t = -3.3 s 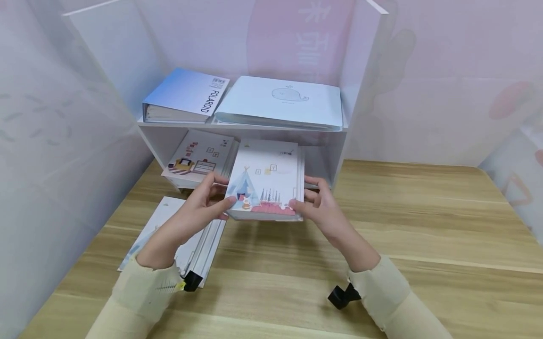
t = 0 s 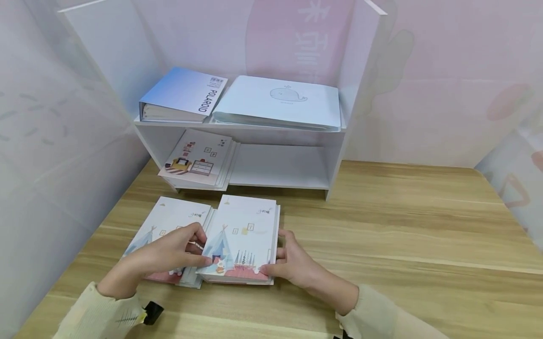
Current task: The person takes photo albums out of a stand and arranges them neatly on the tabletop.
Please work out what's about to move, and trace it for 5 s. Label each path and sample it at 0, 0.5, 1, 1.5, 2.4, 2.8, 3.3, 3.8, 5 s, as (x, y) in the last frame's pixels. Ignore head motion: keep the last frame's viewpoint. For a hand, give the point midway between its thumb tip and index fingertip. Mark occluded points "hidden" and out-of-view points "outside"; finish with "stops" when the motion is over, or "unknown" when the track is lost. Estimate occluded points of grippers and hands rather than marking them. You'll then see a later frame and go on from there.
white photo album with tent illustration: (241, 238) (239, 241) (238, 243) (236, 243) (238, 247) (237, 247) (235, 247) (231, 248) (231, 248)
left hand: (204, 253) (201, 255) (201, 258) (198, 259) (197, 260) (197, 257) (197, 251) (195, 242) (162, 197)
right hand: (261, 247) (259, 250) (257, 255) (257, 256) (266, 257) (267, 260) (265, 261) (263, 257) (256, 224)

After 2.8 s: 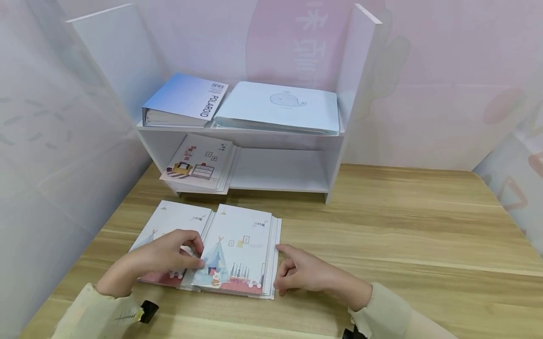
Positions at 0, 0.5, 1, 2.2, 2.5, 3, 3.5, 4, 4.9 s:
left hand: (198, 259) (198, 253) (196, 245) (163, 200) (155, 188) (154, 176) (157, 174) stops
right hand: (267, 262) (265, 264) (264, 259) (257, 226) (252, 214) (248, 199) (237, 193) (225, 190) (216, 192)

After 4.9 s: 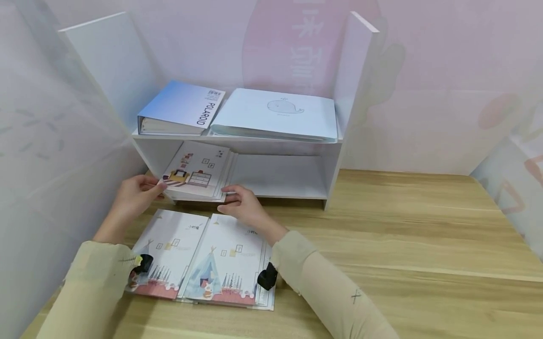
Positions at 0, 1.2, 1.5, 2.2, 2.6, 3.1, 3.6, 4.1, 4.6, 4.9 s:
white photo album with yellow armchair illustration: (198, 171) (200, 174) (201, 176) (201, 178) (203, 180) (203, 180) (205, 178) (208, 178) (212, 180) (214, 180)
left hand: (156, 183) (163, 186) (165, 190) (166, 192) (166, 192) (168, 192) (169, 190) (171, 191) (175, 194) (177, 196)
right hand: (213, 199) (216, 195) (217, 196) (219, 198) (220, 199) (223, 195) (225, 195) (229, 195) (234, 196) (236, 196)

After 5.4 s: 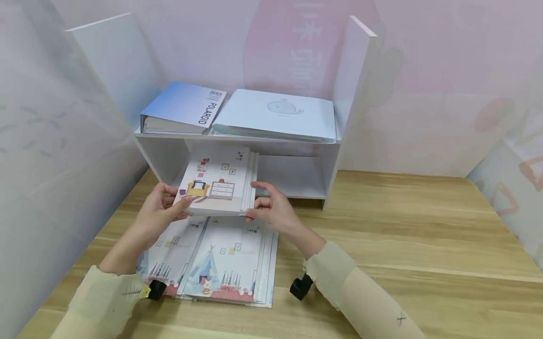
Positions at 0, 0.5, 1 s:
right hand: (242, 197) (252, 201) unknown

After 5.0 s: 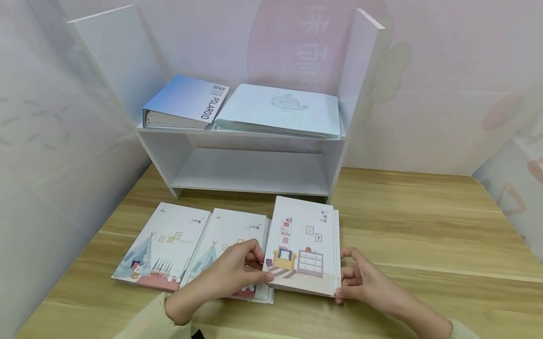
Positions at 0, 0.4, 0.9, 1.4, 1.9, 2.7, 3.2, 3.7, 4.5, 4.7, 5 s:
white photo album with yellow armchair illustration: (303, 245) (304, 252) (306, 259) stops
left hand: (262, 270) (262, 278) (264, 285) (264, 284) (264, 284) (261, 282) (257, 272) (247, 252) (216, 192) (206, 171) unknown
right hand: (328, 272) (329, 278) (331, 284) (331, 285) (332, 283) (336, 279) (342, 272) (349, 251) (365, 203) (364, 189) unknown

